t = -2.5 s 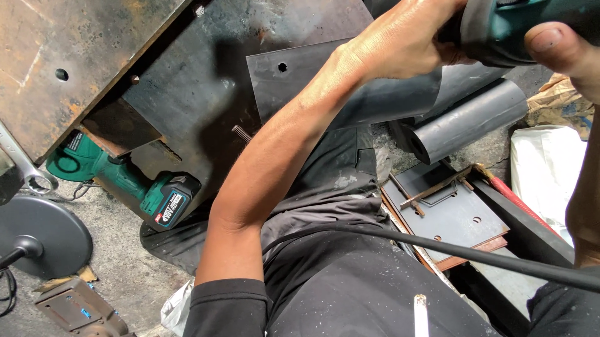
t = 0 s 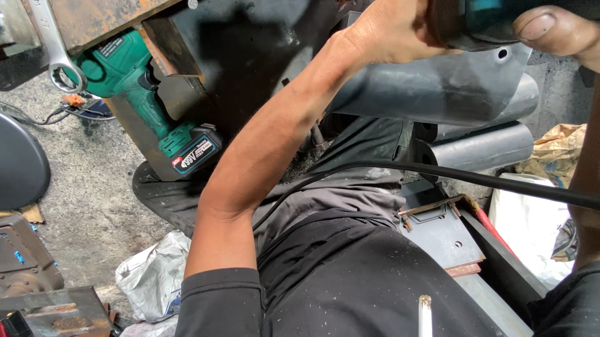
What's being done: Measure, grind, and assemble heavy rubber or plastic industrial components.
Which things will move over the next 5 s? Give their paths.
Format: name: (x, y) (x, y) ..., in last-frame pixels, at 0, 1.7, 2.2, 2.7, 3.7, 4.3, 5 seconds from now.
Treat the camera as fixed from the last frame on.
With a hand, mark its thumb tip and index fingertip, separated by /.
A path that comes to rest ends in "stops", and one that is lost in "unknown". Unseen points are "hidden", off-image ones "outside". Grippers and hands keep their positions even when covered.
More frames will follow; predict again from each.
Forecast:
teal corded die grinder: (497, 21) (499, 17) (496, 5) outside outside (83, 333) outside
left hand: (457, 56)/(457, 19) (460, 51)/(458, 12) (457, 44)/(454, 9) (455, 122)/(477, 56) outside outside outside

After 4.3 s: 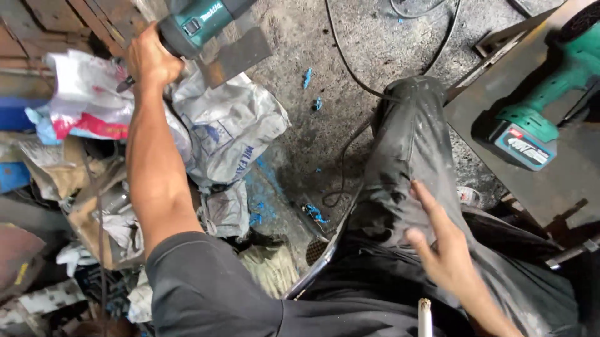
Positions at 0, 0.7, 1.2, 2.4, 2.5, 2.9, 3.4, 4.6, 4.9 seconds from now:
teal corded die grinder: (202, 21) (176, 2) outside (320, 0) stops
left hand: (176, 55)/(166, 32) (168, 51)/(148, 24) (243, 40)/(229, 3) outside outside outside outside outside outside
right hand: (413, 226)/(423, 186) (486, 249)/(489, 228) outside unknown

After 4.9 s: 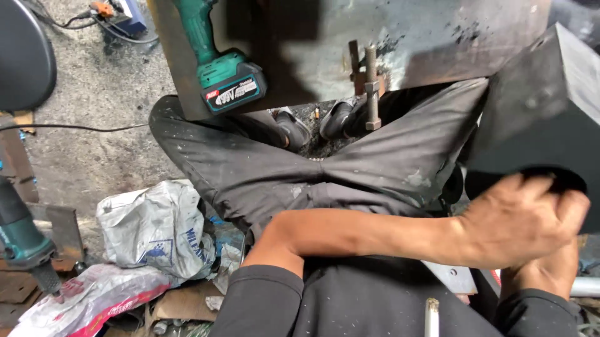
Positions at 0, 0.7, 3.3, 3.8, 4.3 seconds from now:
black D-shaped rubber block: (534, 122) (471, 100) hidden hidden (476, 90)
green cordless blower: (206, 47) (206, 47) (270, 91) (279, 87) (306, 81)
left hand: (556, 225)/(544, 212) (413, 159)/(408, 148) (312, 120)/(313, 132) (316, 123)/(316, 133) (328, 124)/(325, 119)
right hand: (521, 218)/(541, 197) (552, 223)/(559, 214) unknown

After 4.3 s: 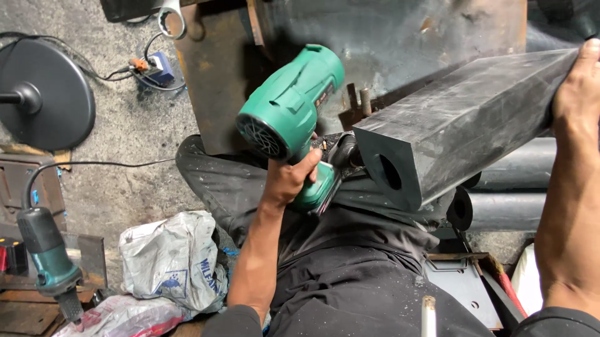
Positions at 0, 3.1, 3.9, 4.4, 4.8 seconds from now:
black D-shaped rubber block: (459, 122) (445, 90) outside outside outside
green cordless blower: (295, 117) (199, 60) stops
left hand: (318, 153)/(316, 149) (410, 199)/(381, 165) (348, 69)/(327, 47) (302, 52)/(278, 40) (309, 77)/(305, 76)
right hand: (597, 53)/(571, 45) (572, 34)/(549, 31) (540, 4)/outside outside (406, 62)/(442, 17)

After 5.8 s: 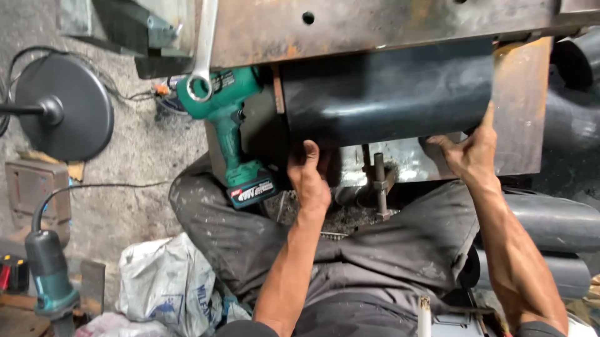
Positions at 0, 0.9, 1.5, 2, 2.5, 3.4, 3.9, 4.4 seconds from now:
black D-shaped rubber block: (389, 94) (397, 100) (391, 100) (417, 104) (329, 114) stops
welded silver metal bar: (122, 26) (122, 26) (169, 29) (197, 31) (411, 119) (389, 108) stops
threaded steel clamp bolt: (381, 185) (381, 185) (381, 185) (381, 185) (381, 185) (390, 169) (388, 165) (388, 164)
left hand: (312, 142)/(302, 131) (308, 110)/(304, 101) unknown
right hand: (428, 133)/(475, 91) (428, 106)/(476, 61) (428, 101)/(460, 67) (435, 100)/(464, 76) (417, 205)/(395, 199) (395, 197)/(382, 197) (404, 196)/(382, 191) (406, 191)/(381, 187)

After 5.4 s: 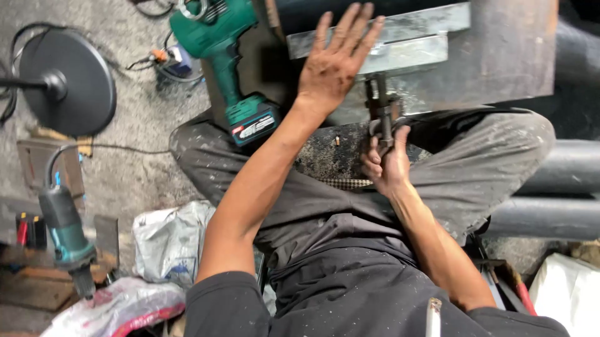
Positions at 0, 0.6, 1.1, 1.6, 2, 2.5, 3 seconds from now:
right hand: (401, 125)/(381, 151) (403, 123)/(381, 144) (408, 125)/(381, 147) (406, 127)/(376, 151) (384, 126)/(381, 135) (372, 126)/(376, 145) (367, 138)/(376, 151)

